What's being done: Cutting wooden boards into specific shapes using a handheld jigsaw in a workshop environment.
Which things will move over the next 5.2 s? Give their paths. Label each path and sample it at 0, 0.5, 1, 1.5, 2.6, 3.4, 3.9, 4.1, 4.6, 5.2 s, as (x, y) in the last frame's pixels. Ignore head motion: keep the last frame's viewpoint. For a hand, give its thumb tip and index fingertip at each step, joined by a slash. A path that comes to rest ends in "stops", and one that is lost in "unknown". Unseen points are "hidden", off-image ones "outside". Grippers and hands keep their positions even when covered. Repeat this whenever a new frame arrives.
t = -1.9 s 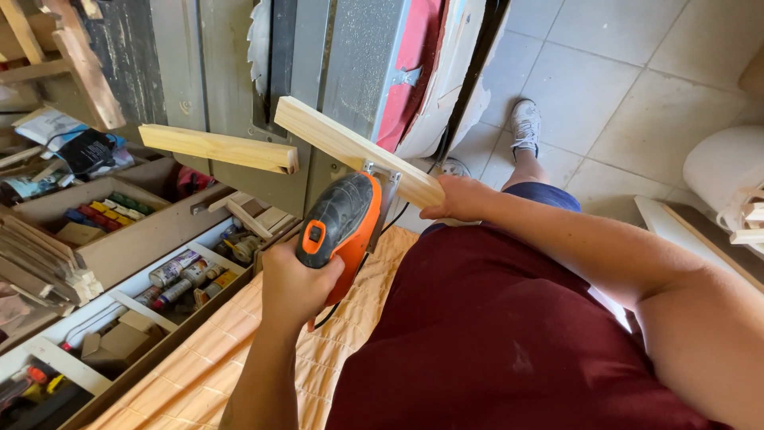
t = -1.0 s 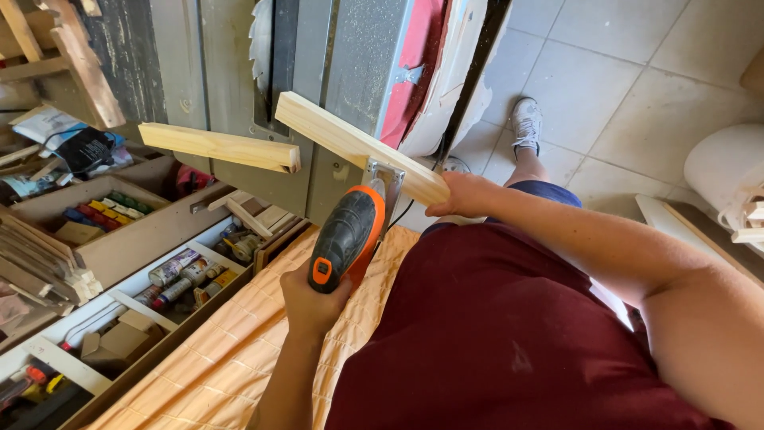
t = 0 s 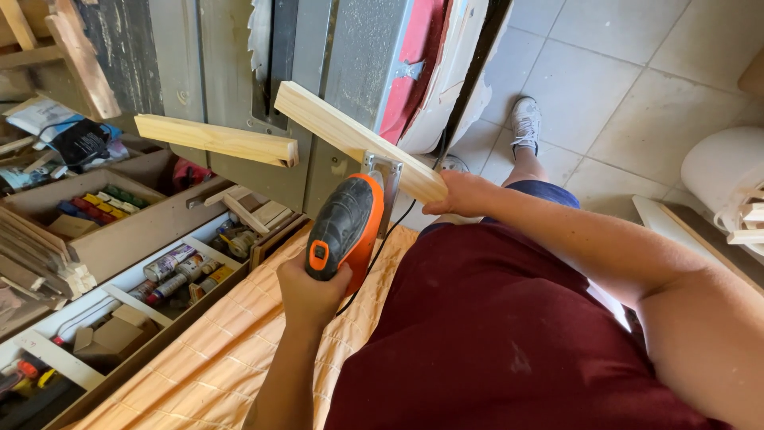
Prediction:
left hand: (341, 268)/(332, 274) (338, 268)/(331, 274) (340, 269)/(331, 275) (337, 260)/(327, 268) (340, 275)/(329, 284) (335, 260)/(327, 268) (334, 255)/(323, 263) (334, 252)/(322, 262) (336, 258)/(325, 264) (338, 265)/(326, 273)

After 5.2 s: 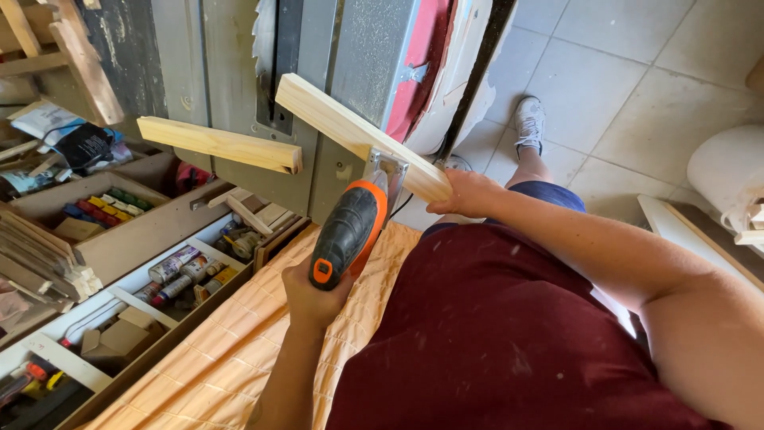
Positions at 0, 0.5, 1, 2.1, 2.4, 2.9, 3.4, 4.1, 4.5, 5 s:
orange and black jigsaw: (352, 231) (354, 234) (355, 222) (345, 216) (348, 213) (346, 222) (347, 213) (348, 208) (347, 217) (348, 222)
left hand: (344, 271)/(332, 280) (350, 274)/(337, 285) (343, 261)/(331, 269) (329, 250)/(319, 257) (334, 253)/(324, 258) (334, 263)/(326, 272) (334, 252)/(323, 259) (330, 244)/(322, 247) (333, 254)/(322, 262) (335, 264)/(326, 269)
right hand: (426, 212)/(443, 187) (427, 212)/(444, 184) (423, 214)/(440, 189) (417, 205)/(435, 208) (416, 204)/(435, 205) (418, 200)/(436, 199) stops

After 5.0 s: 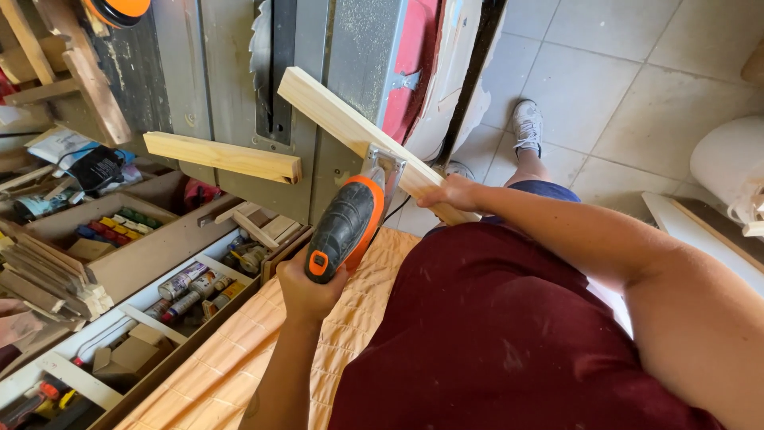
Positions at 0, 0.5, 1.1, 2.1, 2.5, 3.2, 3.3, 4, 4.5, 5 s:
orange and black jigsaw: (349, 225) (350, 218) (350, 208) (349, 219) (350, 223) (348, 217) stops
left hand: (338, 266)/(329, 271) (339, 256)/(327, 263) (333, 244)/(322, 251) (337, 257)/(327, 263) (338, 264)/(329, 271) (338, 253)/(326, 261) (337, 253)/(325, 260) (338, 251)/(325, 258) (336, 253)/(327, 260) (335, 246)/(324, 253)

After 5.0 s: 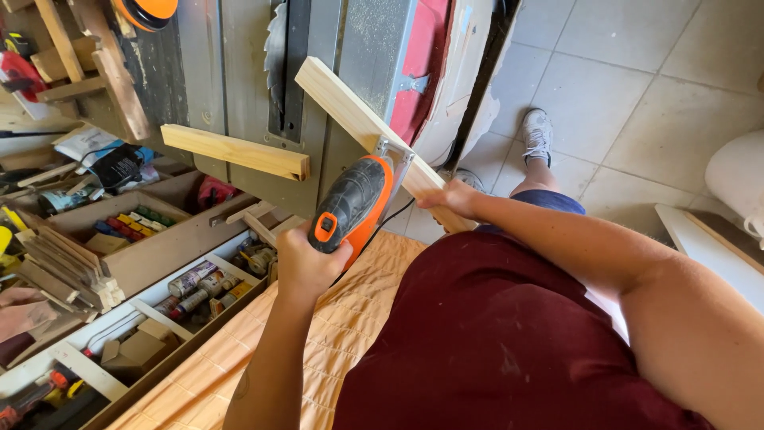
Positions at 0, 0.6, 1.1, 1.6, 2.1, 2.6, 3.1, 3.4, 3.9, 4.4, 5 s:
orange and black jigsaw: (355, 207) (355, 208) (358, 217) (344, 240) (318, 290) (337, 312) (344, 338) (339, 349) (327, 355) (311, 323) (351, 269)
pale wooden board: (380, 137) (380, 138) (383, 141) (386, 142) (437, 49) outside outside (430, 12) stops
pale wooden board: (234, 152) (234, 152) (234, 152) (234, 152) (234, 152) (234, 152) (234, 152) (234, 152) (256, 168) (361, 179) (372, 167)
left hand: (340, 239)/(329, 246) (343, 245)/(333, 250) (349, 253)/(341, 257) (340, 282)/(328, 285) (324, 319)/(316, 329) (346, 340)/(346, 349) (356, 366)/(356, 383) (352, 374)/(355, 383) (334, 378)/(340, 377) (317, 357)/(314, 361) (362, 305)/(347, 312)
right hand: (417, 204)/(434, 208) (420, 201)/(433, 204) (427, 195)/(442, 199) (434, 188)/(448, 201) (504, 120)/(499, 144) outside/(437, 26) outside (309, 178)/(312, 134) (336, 176)/(336, 154) (453, 210)/(465, 175) (449, 205)/(463, 166)

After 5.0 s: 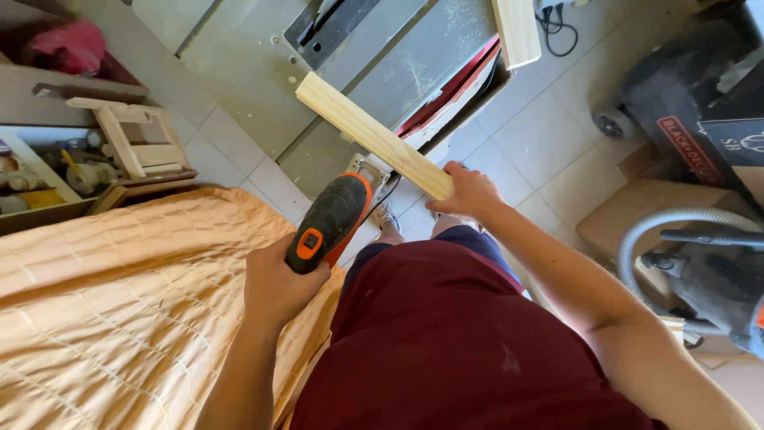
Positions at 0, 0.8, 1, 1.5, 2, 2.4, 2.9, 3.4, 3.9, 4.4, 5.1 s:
orange and black jigsaw: (332, 222) (352, 206) (351, 207) (352, 207) (350, 207) (350, 205) (357, 200) (367, 184) (359, 190) (350, 202) (366, 182)
pale wooden board: (376, 136) (393, 154) (394, 155) (394, 158) (389, 161) (391, 160) (392, 158) (399, 150) (399, 148) (400, 148) (392, 149)
left hand: (327, 265)/(306, 266) (340, 252)/(324, 252) (337, 252)/(324, 254) (338, 251)/(324, 254) (331, 251)/(323, 254) (328, 250)/(323, 252) (334, 243)/(329, 245) (344, 225)/(336, 226) (337, 229)/(326, 232) (332, 239)/(315, 245) (340, 218)/(330, 217)
right hand: (421, 207)/(440, 181) (415, 184)/(426, 192) (414, 185)/(426, 195) (410, 188)/(423, 201) (407, 188)/(416, 204) (406, 188)/(416, 206) (405, 189)/(414, 203) (407, 188)/(416, 201) (406, 185)/(415, 200) (408, 183)/(415, 199) (401, 186)/(410, 203)

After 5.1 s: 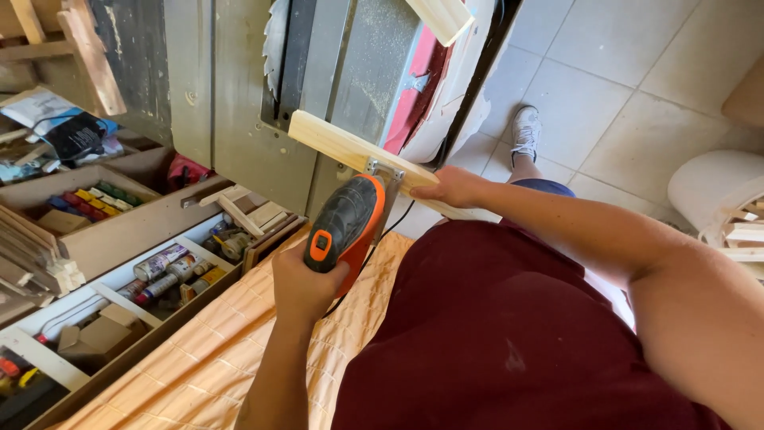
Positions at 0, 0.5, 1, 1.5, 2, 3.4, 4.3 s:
orange and black jigsaw: (349, 226) (348, 219) (347, 210) (347, 217) (346, 226) (345, 214) (346, 218)
left hand: (336, 268)/(327, 271) (331, 260)/(326, 265) (328, 250)/(320, 256) (334, 261)/(325, 267) (336, 268)/(324, 272) (329, 254)/(321, 259) (333, 257)/(325, 263)

